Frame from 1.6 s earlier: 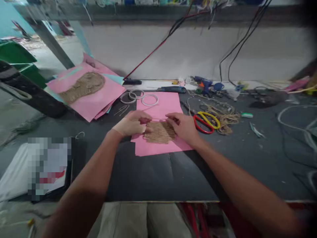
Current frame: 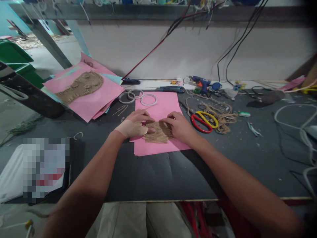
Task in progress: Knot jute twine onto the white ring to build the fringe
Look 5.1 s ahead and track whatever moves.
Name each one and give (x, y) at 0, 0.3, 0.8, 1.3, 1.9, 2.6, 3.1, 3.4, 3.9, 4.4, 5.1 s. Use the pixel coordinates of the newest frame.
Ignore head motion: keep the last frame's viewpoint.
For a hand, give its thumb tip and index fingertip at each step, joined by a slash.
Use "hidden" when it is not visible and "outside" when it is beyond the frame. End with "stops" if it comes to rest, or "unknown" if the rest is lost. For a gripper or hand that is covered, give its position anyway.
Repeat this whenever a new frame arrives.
short jute twine strand: hidden hidden hidden (144, 110) (156, 116) (156, 118) (157, 120) stops
left hand: (154, 131)/(155, 122) (154, 130)/(154, 124) (147, 123)/(144, 122) (146, 120)/(145, 112) (155, 121)/(154, 119) (151, 129)/(149, 124) (149, 130)/(149, 120) (152, 131)/(152, 119) (152, 131)/(152, 123) stops
right hand: (169, 123)/(160, 122) (170, 126)/(160, 123) (176, 125)/(166, 124) (176, 122)/(170, 123) (164, 123)/(158, 121) (165, 120)/(163, 120) (167, 119)/(167, 122) (167, 119)/(167, 124) (168, 120)/(168, 125) (166, 123)/(165, 115) (161, 129)/(158, 122)

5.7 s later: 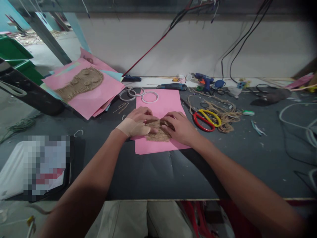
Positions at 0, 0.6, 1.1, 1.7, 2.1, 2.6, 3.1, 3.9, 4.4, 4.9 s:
left hand: (156, 132)/(158, 121) (152, 127)/(151, 122) (151, 124)/(150, 117) (151, 133)/(152, 122) (150, 133)/(152, 121) (150, 133)/(152, 122) (150, 124)/(149, 115) (149, 129)/(149, 125) stops
right hand: (163, 126)/(160, 122) (165, 125)/(167, 122) (163, 131)/(164, 114) (167, 140)/(168, 116) (169, 125)/(170, 115) (172, 123)/(171, 119) (170, 124)/(170, 121) (175, 119)/(171, 119) stops

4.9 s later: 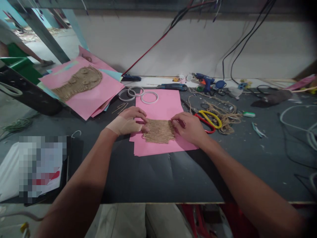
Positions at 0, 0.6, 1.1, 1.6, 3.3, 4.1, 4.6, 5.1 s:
left hand: (148, 130)/(147, 124) (148, 130)/(146, 125) (142, 116)/(142, 114) (151, 122)/(147, 122) (136, 106)/(133, 107) (137, 107)/(134, 109) unknown
right hand: (174, 121)/(171, 122) (174, 121)/(171, 123) (183, 120)/(181, 119) (180, 120)/(176, 120) (165, 161)/(139, 152) (182, 119)/(177, 115) (178, 121)/(176, 117) (180, 122)/(176, 119)

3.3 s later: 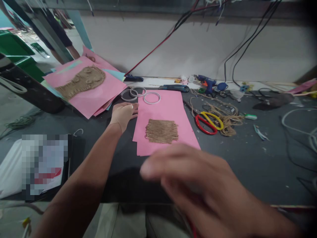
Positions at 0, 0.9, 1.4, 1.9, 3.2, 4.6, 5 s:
right hand: (170, 159)/(146, 149) (184, 120)/(179, 115) (180, 122)/(178, 118) (183, 122)/(179, 120) (167, 122)/(165, 118) (168, 122)/(165, 123) (172, 123)/(165, 118)

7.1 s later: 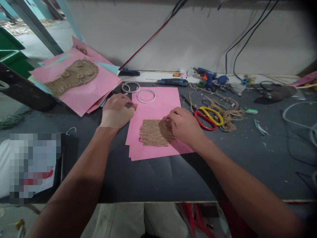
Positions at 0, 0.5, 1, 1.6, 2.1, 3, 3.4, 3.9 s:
short jute twine strand: hidden (120, 103) (158, 108) (157, 117) (157, 119) stops
left hand: (135, 106)/(133, 107) (128, 108)/(124, 107) (158, 120)/(158, 110) (155, 130)/(155, 117) (152, 128)/(153, 117) (155, 129)/(155, 121) stops
right hand: (174, 119)/(166, 120) (175, 117)/(168, 120) (171, 115)/(165, 110) (165, 118)/(162, 117) (165, 118)/(160, 118) (166, 118)/(159, 119) (166, 119)/(160, 121) (169, 121)/(160, 120)

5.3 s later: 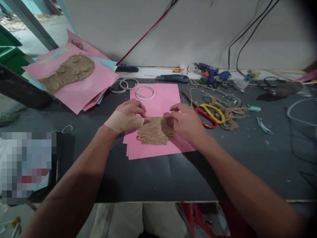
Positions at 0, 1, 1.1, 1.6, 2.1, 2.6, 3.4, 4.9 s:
short jute twine strand: hidden hidden hidden hidden hidden hidden (156, 103) (152, 113)
left hand: (149, 119)/(145, 119) (147, 107)/(144, 98) (148, 107)/(144, 98) (148, 109)/(144, 99) (149, 110)/(146, 99) (149, 110)/(146, 99) (160, 115)/(159, 106) (152, 107)/(151, 107)
right hand: (174, 117)/(165, 118) (175, 116)/(166, 117) (175, 116)/(166, 117) (170, 115)/(161, 115) (163, 115)/(157, 110) (162, 116)/(157, 114) (164, 114)/(158, 110) (161, 117)/(156, 117)

